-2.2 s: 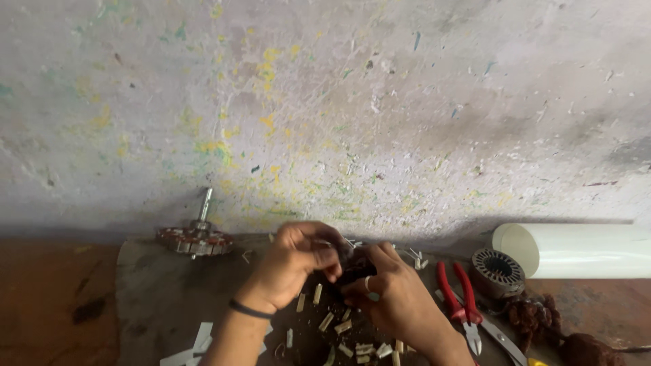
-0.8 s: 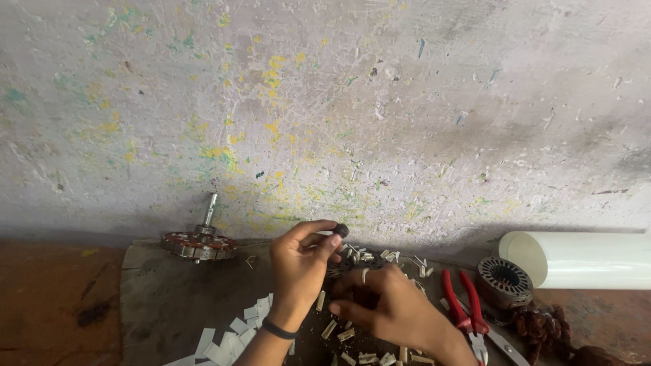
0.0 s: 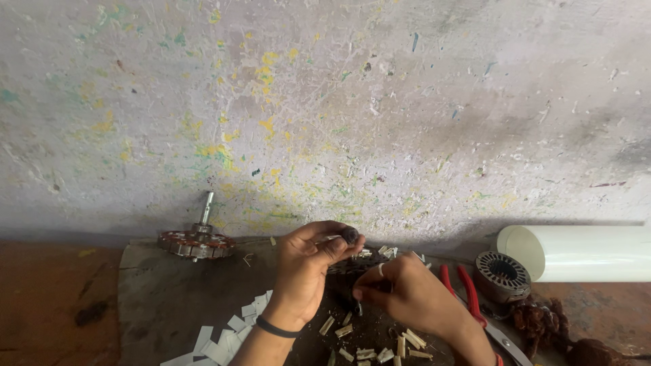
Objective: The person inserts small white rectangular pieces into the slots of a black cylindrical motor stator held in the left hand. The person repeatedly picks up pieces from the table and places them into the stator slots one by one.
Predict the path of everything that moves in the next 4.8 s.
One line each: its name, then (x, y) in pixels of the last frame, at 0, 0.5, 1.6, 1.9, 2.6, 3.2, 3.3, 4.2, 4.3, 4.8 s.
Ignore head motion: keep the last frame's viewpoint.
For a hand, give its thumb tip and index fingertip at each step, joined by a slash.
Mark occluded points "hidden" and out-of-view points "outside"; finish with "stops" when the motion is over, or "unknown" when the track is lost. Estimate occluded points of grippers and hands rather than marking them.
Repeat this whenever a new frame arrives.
small dark bundle of wire: (349, 236) (349, 255) (306, 227) (323, 234) (314, 224) (322, 225) (323, 225) (324, 220) (325, 222) (329, 224)
left hand: (347, 242)/(347, 230) (338, 257)/(343, 244) (299, 239)/(298, 220) (315, 242)/(315, 226) (303, 232)/(308, 221) (315, 235)/(315, 221) (315, 234)/(314, 220) (320, 228)/(317, 215) (322, 230)/(319, 216) (324, 230)/(323, 219)
right hand: (363, 294)/(357, 286) (355, 266)/(357, 264) (332, 300)/(329, 291) (364, 263)/(359, 256) (341, 282)/(344, 265) (381, 236)/(380, 239) (384, 238)/(384, 243) (350, 338)/(363, 336) (349, 337)/(359, 334) (395, 238)/(396, 243)

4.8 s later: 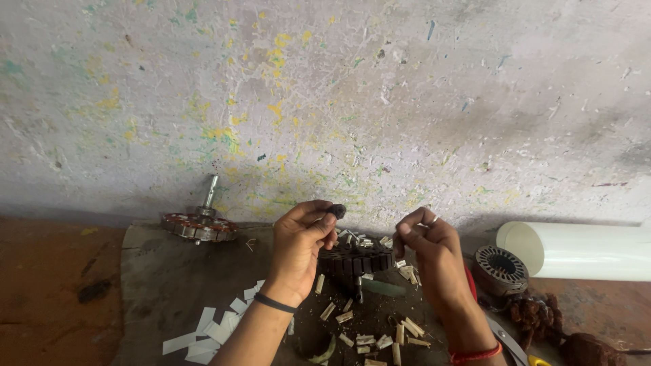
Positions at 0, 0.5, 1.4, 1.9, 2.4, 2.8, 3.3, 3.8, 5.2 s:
small dark bundle of wire: (337, 211) (337, 211) (344, 216) (357, 230) (352, 224) (314, 209) (334, 216) (327, 210) (336, 220)
left hand: (332, 217)/(331, 206) (333, 217)/(333, 206) (342, 222)/(341, 212) (353, 234)/(354, 226) (349, 230)/(348, 214) (316, 216)/(309, 199) (333, 225)/(330, 206) (326, 219)/(322, 201) (335, 229)/(332, 211)
right hand: (403, 228)/(403, 233) (369, 265)/(366, 269) (389, 238)/(391, 244) (371, 274)/(373, 278) (438, 212)/(436, 214) (404, 251)/(407, 234) (394, 257)/(394, 254) (383, 282)/(385, 288) (422, 291)/(414, 305)

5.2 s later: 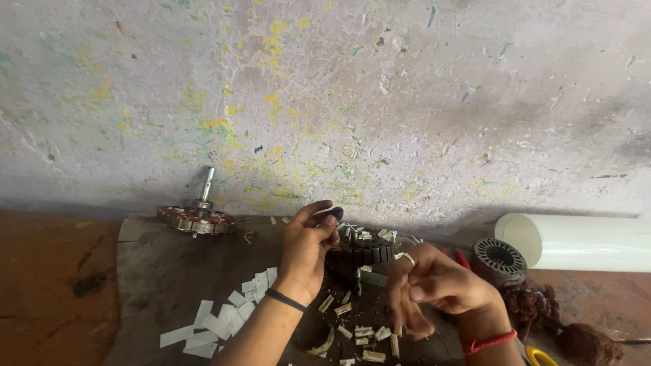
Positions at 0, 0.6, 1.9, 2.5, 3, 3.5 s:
small dark bundle of wire: (335, 215) (337, 214) (322, 210) stops
left hand: (333, 224)/(330, 206) (334, 223)/(333, 206) (322, 224)/(313, 201) stops
right hand: (421, 286)/(413, 300) (370, 286)/(387, 303) (367, 322)/(372, 334) (348, 288)/(367, 295) (376, 232)/(368, 239) (373, 276)/(376, 289)

